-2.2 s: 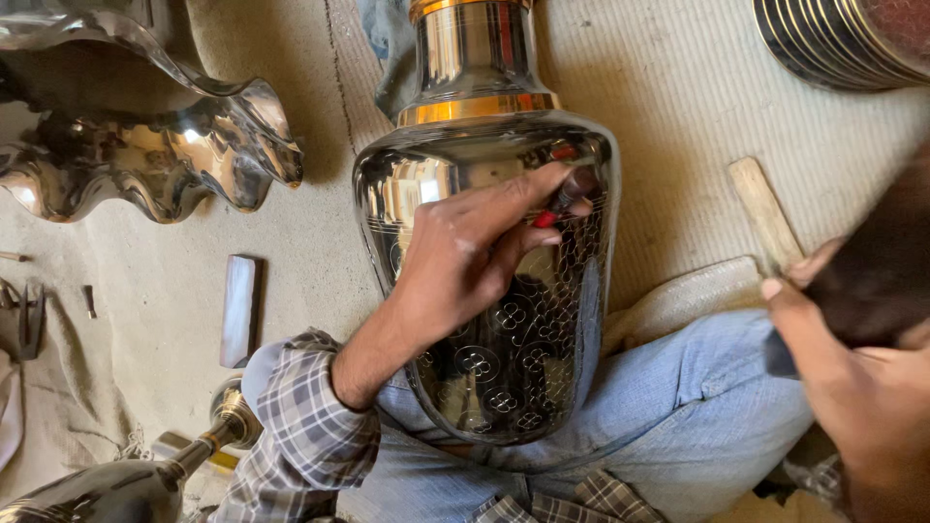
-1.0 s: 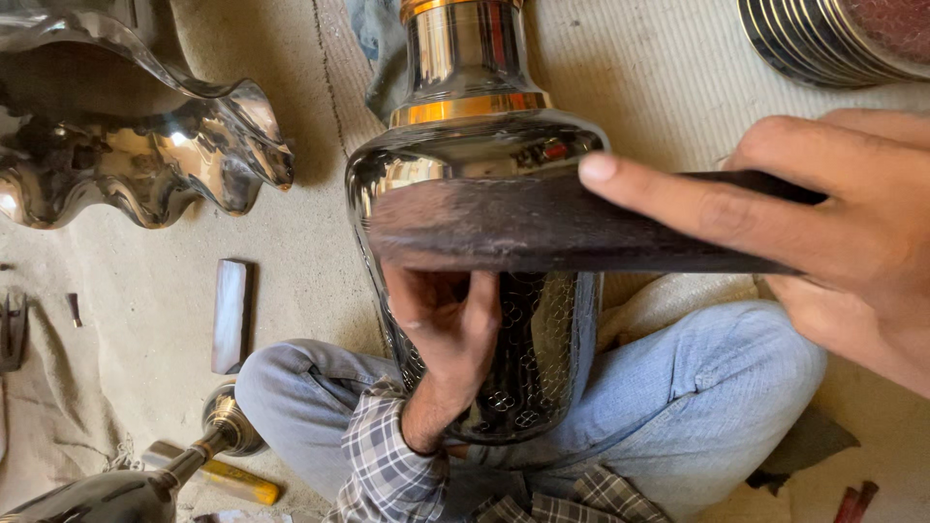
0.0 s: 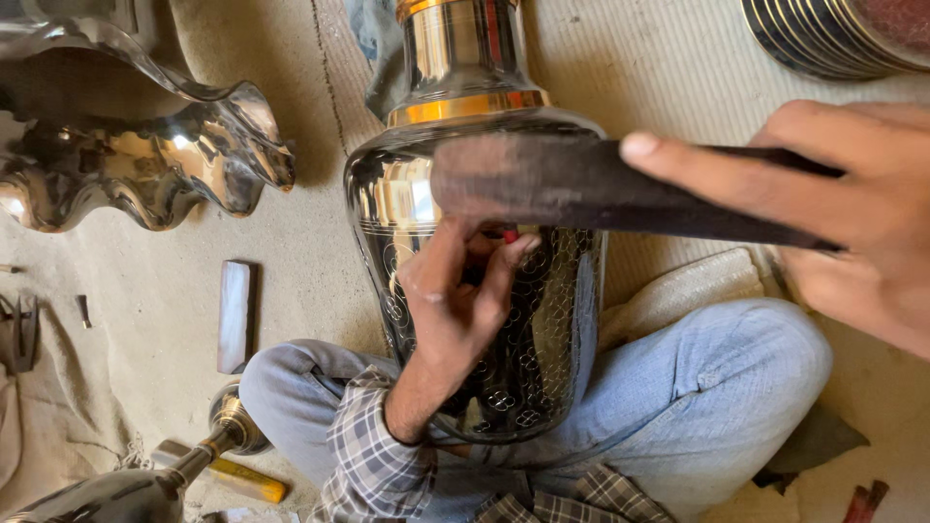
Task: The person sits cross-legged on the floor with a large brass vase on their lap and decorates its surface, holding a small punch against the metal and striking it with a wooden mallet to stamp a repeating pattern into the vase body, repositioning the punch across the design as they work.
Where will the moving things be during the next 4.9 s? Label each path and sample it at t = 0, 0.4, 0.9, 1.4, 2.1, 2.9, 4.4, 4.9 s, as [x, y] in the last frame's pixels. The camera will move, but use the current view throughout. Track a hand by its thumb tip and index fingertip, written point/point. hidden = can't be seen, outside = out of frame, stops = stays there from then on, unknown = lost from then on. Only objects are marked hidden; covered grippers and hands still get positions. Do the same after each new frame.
small metal punch with red band: [503, 235] [547, 227] [587, 243] [601, 293] [608, 280] [591, 271] [550, 245] [600, 279]
dark wooden bar mallet: [639, 190] [672, 192] [841, 273] [689, 316] [741, 362] [670, 301] [862, 214] [688, 306]
left hand: [522, 235]/[503, 206] [537, 244]/[550, 189] [531, 255]/[595, 222] [566, 307]/[630, 285] [574, 291]/[641, 270] [544, 271]/[611, 263] [536, 265]/[551, 207] [551, 282]/[617, 270]
right hand: [756, 206]/[656, 134] [747, 259]/[720, 146] [735, 303]/[790, 263] [675, 382]/[729, 336] [643, 398]/[750, 351] [655, 371]/[709, 327] [777, 301]/[773, 266] [697, 377]/[742, 312]

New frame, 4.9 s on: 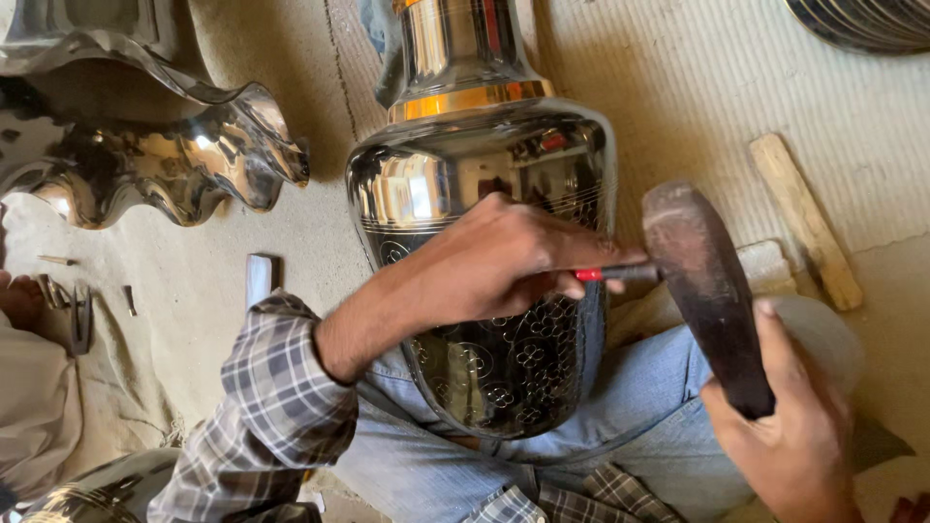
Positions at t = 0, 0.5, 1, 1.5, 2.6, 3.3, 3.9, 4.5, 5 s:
small metal punch with red band: [612, 273] [624, 271] [615, 274] [599, 242] [574, 238] [612, 275] [616, 246] [620, 288] [608, 235]
dark wooden bar mallet: [711, 301] [791, 361] [790, 348] [729, 277] [713, 255] [746, 341] [706, 354] [675, 356] [711, 291]
left hand: [562, 275]/[629, 264] [588, 288]/[658, 260] [566, 277]/[643, 268] [544, 262]/[604, 219] [548, 259]/[586, 210] [574, 289]/[637, 266] [582, 265]/[635, 232] [594, 306]/[661, 290] [549, 245]/[621, 211]
right hand: [720, 375]/[767, 308] [684, 430]/[819, 362] [681, 410]/[819, 356] [729, 368]/[777, 298] [769, 334]/[786, 240] [663, 414]/[767, 339] [644, 420]/[738, 360] [629, 425]/[713, 359] [692, 382]/[772, 290]

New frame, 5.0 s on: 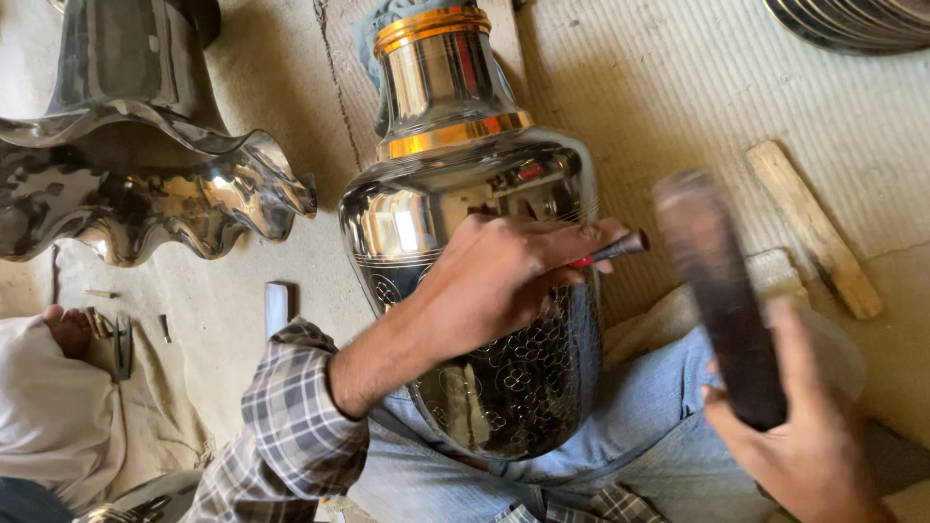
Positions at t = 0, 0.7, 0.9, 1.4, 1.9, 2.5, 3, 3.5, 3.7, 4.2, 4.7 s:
small metal punch with red band: [603, 253] [556, 244] [549, 253] [479, 265] [534, 259] [600, 252] [614, 287] [598, 245] [567, 229] [503, 257] hidden
dark wooden bar mallet: [722, 302] [881, 288] [718, 232] [675, 219] [667, 248] [747, 337] [812, 400] [722, 284] [709, 239] [636, 226] [587, 257]
left hand: [546, 264]/[613, 229] [532, 280]/[557, 220] [534, 258]/[558, 218] [511, 274]/[474, 248] [523, 261]/[515, 259] [562, 259]/[614, 232] [579, 310]/[652, 281] [556, 257]/[602, 221] [549, 257]/[569, 193] [508, 259]/[479, 215] [496, 280]/[462, 261]
right hand: [708, 397]/[785, 300] [765, 354]/[793, 322] [771, 323]/[782, 215] [783, 282]/[725, 224] [755, 310]/[714, 226] [690, 426]/[738, 322] [696, 415]/[845, 385] [726, 375]/[768, 302] [757, 324]/[778, 236] [756, 274]/[680, 194] [760, 297]/[636, 237]

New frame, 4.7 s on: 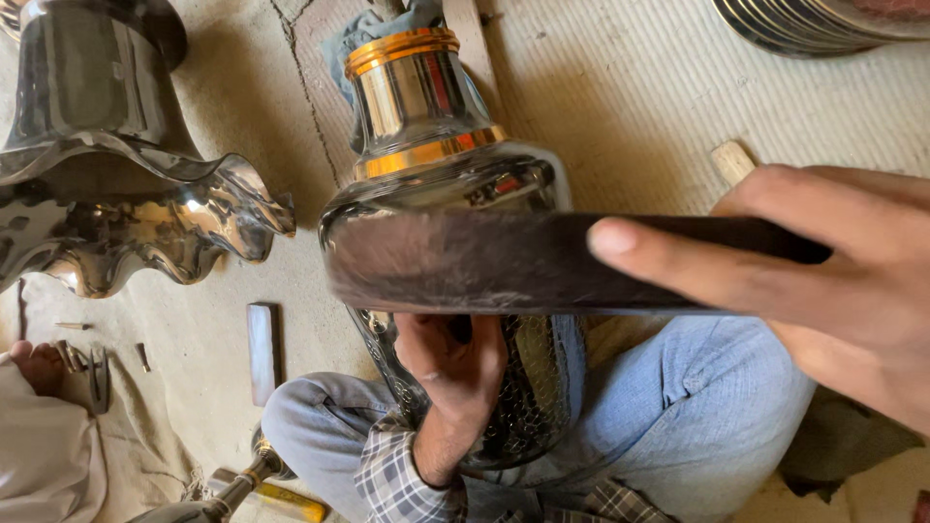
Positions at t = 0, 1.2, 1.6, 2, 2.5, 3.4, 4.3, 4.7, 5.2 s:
small metal punch with red band: hidden [585, 262] [594, 305] [595, 287] [593, 280] [495, 249] [475, 258] [470, 263] [511, 236]
dark wooden bar mallet: [567, 263] [798, 395] [734, 382] [693, 358] [703, 349] [671, 223] [619, 202] [631, 219] [656, 182]
left hand: [480, 289]/[446, 273] [551, 289]/[602, 251] [561, 321]/[626, 302] [553, 307]/[616, 282] [548, 296]/[607, 271] [496, 259]/[486, 204] [489, 261]/[471, 236] [486, 253]/[461, 231] [511, 260]/[507, 207]
right hand: [732, 292]/[612, 243] [699, 409]/[832, 348] [628, 438]/[714, 378] [630, 425]/[720, 367] [639, 413]/[712, 358] [776, 256]/[715, 202] [719, 244]/[667, 174] [720, 237]/[645, 185] [740, 245]/[699, 150]

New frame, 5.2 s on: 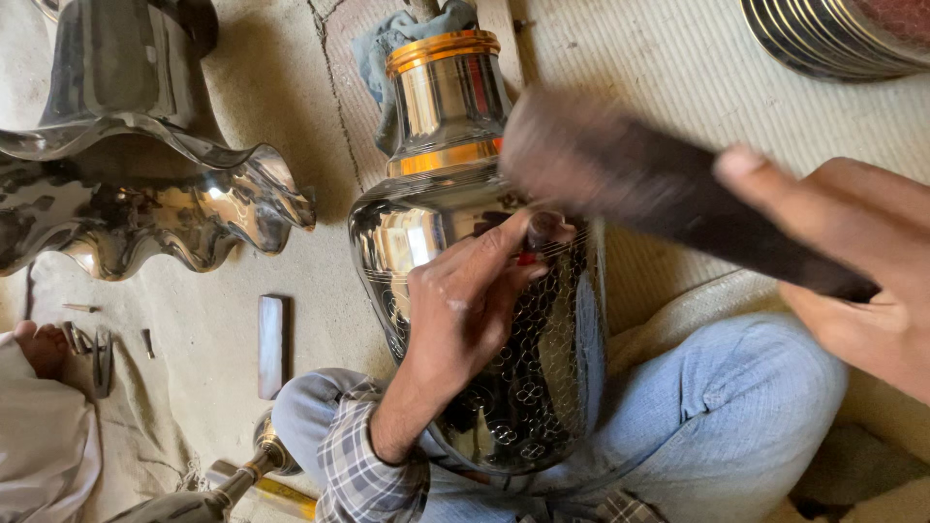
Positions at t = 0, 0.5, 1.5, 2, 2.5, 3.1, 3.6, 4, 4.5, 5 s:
small metal punch with red band: [535, 241] [488, 234] [574, 226] [613, 262] [597, 238] [519, 231] [502, 239] [489, 245] [475, 260] [466, 261]
dark wooden bar mallet: [683, 196] [681, 204] [713, 215] [836, 264] [812, 172] [691, 155] [632, 247] [670, 200] [635, 204] [634, 208]
left hand: [532, 266]/[535, 213] [512, 251]/[475, 203] [543, 243]/[583, 192] [579, 280]/[654, 249] [538, 269]/[613, 204] [519, 248]/[507, 198] [508, 277]/[476, 264] [504, 256]/[481, 220] [502, 270]/[470, 247] [498, 268]/[452, 251]
right hand: [763, 263]/[730, 166] [767, 249]/[728, 163] [774, 298]/[772, 197] [735, 304]/[786, 276] [730, 297]/[823, 190] [779, 243]/[745, 145] [759, 282]/[674, 223] [760, 259]/[742, 178] [735, 264]/[672, 185] [759, 237]/[670, 186]

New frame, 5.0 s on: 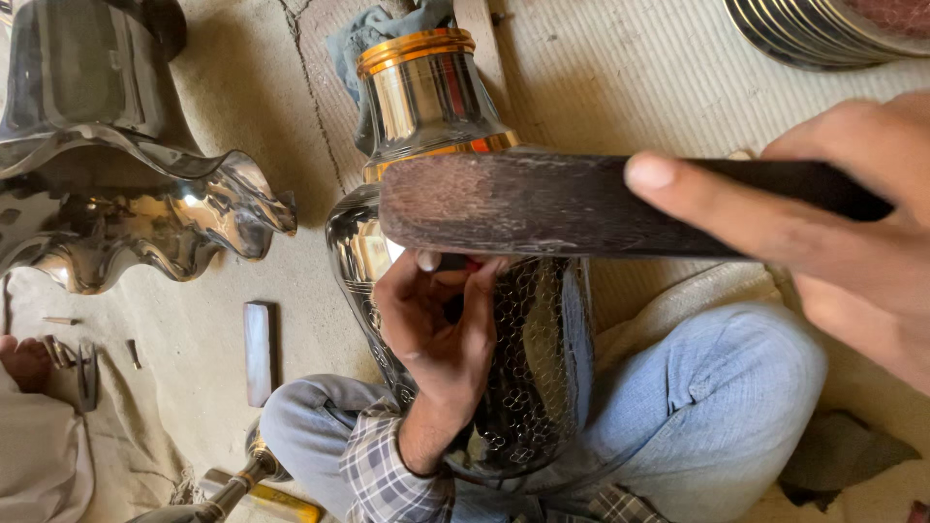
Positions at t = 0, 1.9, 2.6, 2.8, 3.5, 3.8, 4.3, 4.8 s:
small metal punch with red band: [450, 263] hidden [582, 206] [592, 219] [599, 235] [602, 242] [604, 280] [610, 288]
dark wooden bar mallet: [618, 205] [834, 389] [767, 318] [759, 302] [715, 254] [769, 282] [704, 304] [772, 328]
right hand: [744, 231]/[652, 183] [799, 362]/[795, 387] [659, 374]/[701, 357] [660, 360]/[715, 330] [687, 336]/[773, 273] [674, 354]/[771, 277] [646, 372]/[760, 328] [652, 370]/[788, 346]

